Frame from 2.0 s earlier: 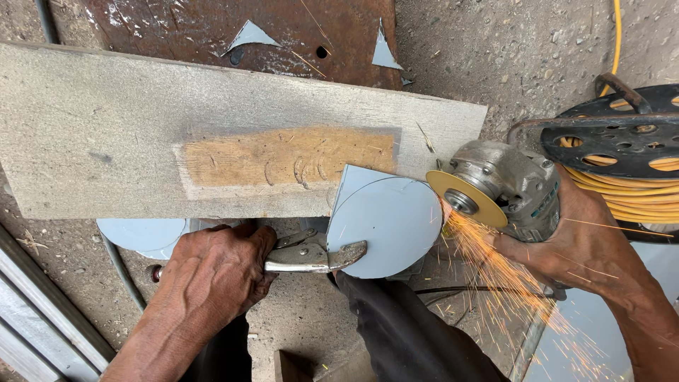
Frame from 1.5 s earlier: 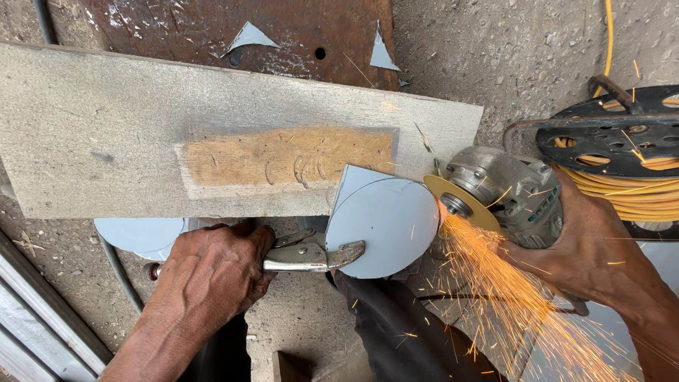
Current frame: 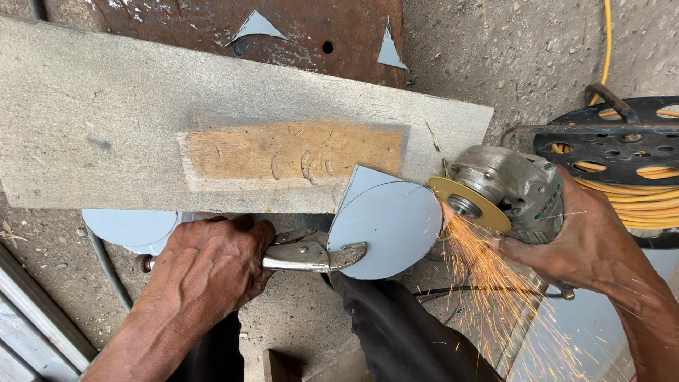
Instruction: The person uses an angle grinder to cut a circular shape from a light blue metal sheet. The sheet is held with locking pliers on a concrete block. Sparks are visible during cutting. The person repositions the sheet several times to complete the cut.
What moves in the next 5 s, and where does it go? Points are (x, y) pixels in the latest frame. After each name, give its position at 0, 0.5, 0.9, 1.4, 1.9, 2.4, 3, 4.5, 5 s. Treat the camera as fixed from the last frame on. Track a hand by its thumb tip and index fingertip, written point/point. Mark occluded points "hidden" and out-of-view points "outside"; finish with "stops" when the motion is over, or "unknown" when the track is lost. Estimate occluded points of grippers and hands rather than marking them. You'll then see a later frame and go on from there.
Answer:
angle grinder with yellow disc: (516, 192) (517, 190) (514, 187) (515, 187) (513, 191) (514, 199) (522, 191) (520, 163) (515, 161)
silver locking pliers: (297, 256) (297, 257) (297, 256) (296, 256) (296, 256) (295, 256) (290, 243) (299, 242) (299, 243)
light blue metal sheet with marked circle: (385, 226) (386, 227) (386, 226) (386, 226) (385, 227) (383, 228) (378, 207) (387, 207) (387, 208)
left hand: (255, 265)/(250, 249) (255, 266)/(249, 250) (256, 265)/(252, 248) (253, 259)/(253, 246) (250, 255)/(251, 244) (250, 249)/(250, 243) (253, 258)/(252, 236) (259, 248)/(256, 236) (260, 255)/(258, 234)
right hand: (504, 251)/(540, 176) (497, 247)/(533, 175) (500, 247)/(533, 178) (497, 246)/(532, 174) (497, 246)/(538, 178) (502, 251)/(527, 194) (500, 253)/(545, 181) (514, 224)/(556, 155) (521, 223)/(559, 153)

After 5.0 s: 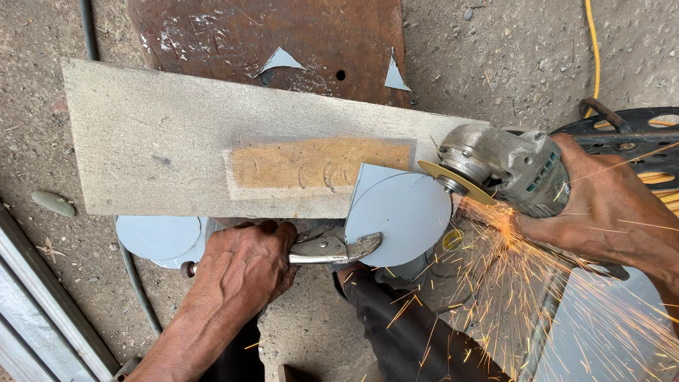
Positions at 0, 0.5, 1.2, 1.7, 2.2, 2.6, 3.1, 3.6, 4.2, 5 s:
angle grinder with yellow disc: (515, 170) (535, 189) (528, 230) (525, 227) (527, 238) (525, 247) (521, 244) (526, 242) (522, 241) (528, 229)
silver locking pliers: (316, 251) (316, 251) (319, 263) (322, 265) stops
light blue metal sheet with marked circle: (398, 216) (396, 215) (393, 219) (394, 222) (393, 223) (392, 222) (391, 224) (393, 227) stops
left hand: (281, 263)/(278, 243) (284, 261)/(278, 247) (295, 279)/(287, 256) (299, 281)/(290, 261) (301, 285)/(289, 264) (302, 286)/(292, 264) (300, 292)/(291, 266) (297, 287)/(288, 265) (293, 290)/(281, 272) (288, 280)/(285, 259)
right hand: (524, 226)/(555, 161) (528, 247)/(567, 183) (495, 279)/(543, 218) (498, 278)/(541, 215) (492, 285)/(539, 222) (490, 291)/(525, 236) (488, 285)/(526, 234) (491, 286)/(535, 234) (490, 285)/(533, 232) (510, 282)/(552, 219)

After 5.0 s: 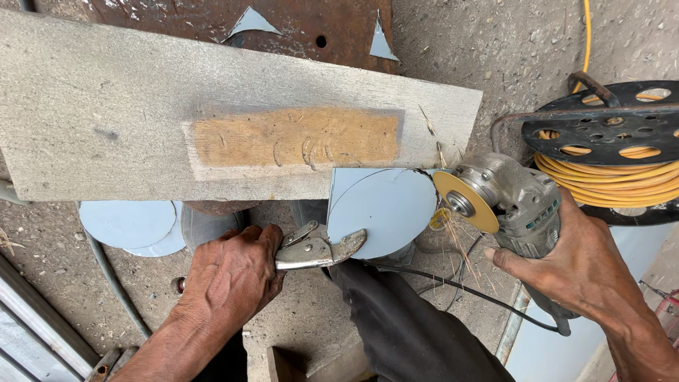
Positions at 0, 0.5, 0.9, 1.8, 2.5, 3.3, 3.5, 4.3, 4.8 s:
angle grinder with yellow disc: (518, 207) (514, 207) (523, 199) (517, 187) (522, 191) (518, 184) (525, 188) outside outside
silver locking pliers: (303, 254) (302, 255) (301, 254) (303, 253) (303, 251) (303, 252) (303, 251) outside outside
light blue metal sheet with marked circle: (382, 211) (380, 214) (381, 214) (381, 216) (383, 215) (382, 216) (382, 215) (558, 322) outside
left hand: (271, 266)/(267, 244) (270, 269)/(266, 243) (268, 265)/(264, 244) (268, 260)/(264, 244) (266, 262)/(265, 240) (263, 258)/(265, 243) (267, 257)/(267, 239) outside outside
right hand: (499, 261)/(541, 196) (494, 257)/(540, 193) (509, 254)/(555, 193) (512, 245)/(549, 180) (517, 246)/(554, 186) (520, 234)/(543, 161) (523, 238)/(547, 166) outside outside

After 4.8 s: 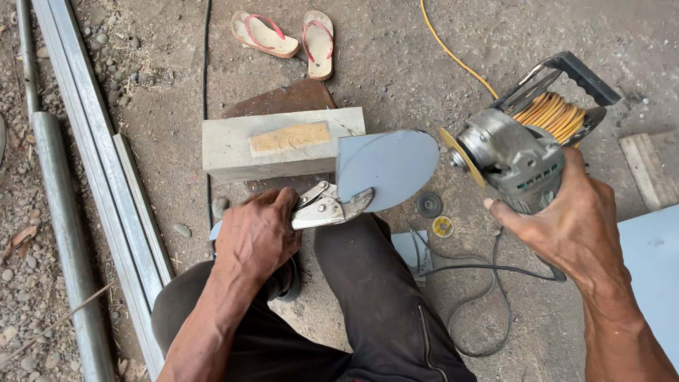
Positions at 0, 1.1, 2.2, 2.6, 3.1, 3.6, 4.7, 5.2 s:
angle grinder with yellow disc: (516, 164) (486, 156) (467, 180) (464, 193) (444, 189) (420, 180) (414, 182) (414, 185)
silver locking pliers: (316, 211) (329, 212) (320, 203) (316, 202) (322, 205) (330, 211) (338, 217) (338, 217)
light blue metal sheet with marked circle: (386, 170) (389, 175) (370, 151) (365, 148) (355, 154) (345, 168) (357, 174) (357, 174)
left hand: (292, 231)/(287, 208) (300, 229)/(298, 208) (301, 226)/(303, 196) (299, 227)/(302, 200) (318, 221)/(316, 215) (335, 215)/(323, 225) (334, 230)/(330, 226) (336, 230)/(331, 226)
right hand: (497, 207)/(540, 152) (486, 196)/(521, 139) (450, 210)/(492, 178) (435, 221)/(474, 195) (421, 213)/(452, 184) (402, 200)/(427, 178) (399, 202)/(424, 181) (396, 205)/(423, 185)

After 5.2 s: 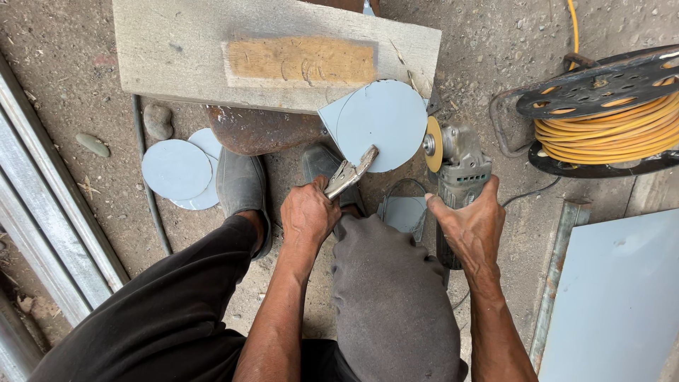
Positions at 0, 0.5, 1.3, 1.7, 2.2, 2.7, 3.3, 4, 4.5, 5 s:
angle grinder with yellow disc: (463, 175) (454, 194) (476, 212) (498, 179) (482, 184) (494, 198) (478, 180) (472, 168) (465, 162) (472, 156)
silver locking pliers: (341, 180) (343, 180) (274, 118) (275, 62) (280, 14) (264, 16) (316, 55) (301, 60) (308, 65) (300, 56)
light blue metal sheet with marked circle: (381, 125) (381, 124) (356, 117) (354, 99) (364, 77) (344, 86) (370, 115) (377, 118) (372, 123) (372, 123)
left hand: (334, 199)/(327, 190) (335, 199)/(329, 189) (265, 133)/(249, 114) (243, 42)/(254, 27) (269, 20)/(266, 4) outside outside outside outside outside
right hand: (431, 199)/(472, 176) (421, 219)/(462, 197) (448, 235)/(483, 205) (463, 205)/(492, 161) (449, 212)/(482, 174) (461, 221)/(493, 192) (449, 207)/(482, 162) (445, 191)/(471, 149) (443, 193)/(473, 149) (442, 186)/(473, 142)

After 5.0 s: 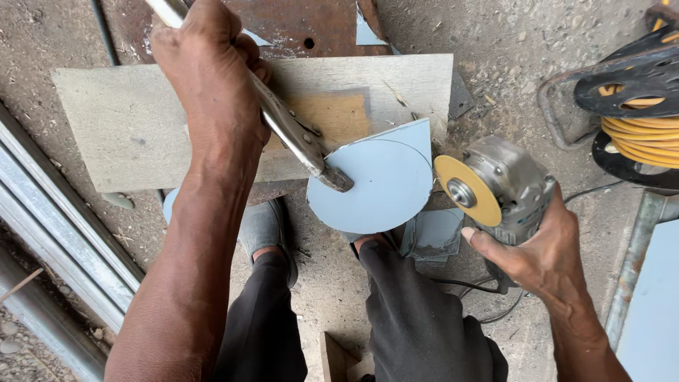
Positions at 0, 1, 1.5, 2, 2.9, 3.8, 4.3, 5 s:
angle grinder with yellow disc: (507, 194) (518, 202) (520, 198) (517, 203) (524, 196) (523, 195) (524, 192) (530, 190)
silver locking pliers: (278, 119) (295, 113) (296, 112) (298, 113) (307, 110) (310, 106) (313, 104) (316, 103)
left hand: (217, 8)/(222, 45) outside/(246, 30) outside/(248, 32) (235, 1)/(257, 33) (242, 2)/(266, 32) (250, 3)/(275, 29) (254, 2)/(277, 21) outside/(282, 22)
right hand: (469, 235)/(509, 174) (474, 236)/(518, 185) (474, 234)/(518, 180) (476, 236)/(522, 188) (479, 234)/(531, 178) (479, 235)/(533, 185) (479, 236)/(539, 183) (485, 235)/(539, 177)

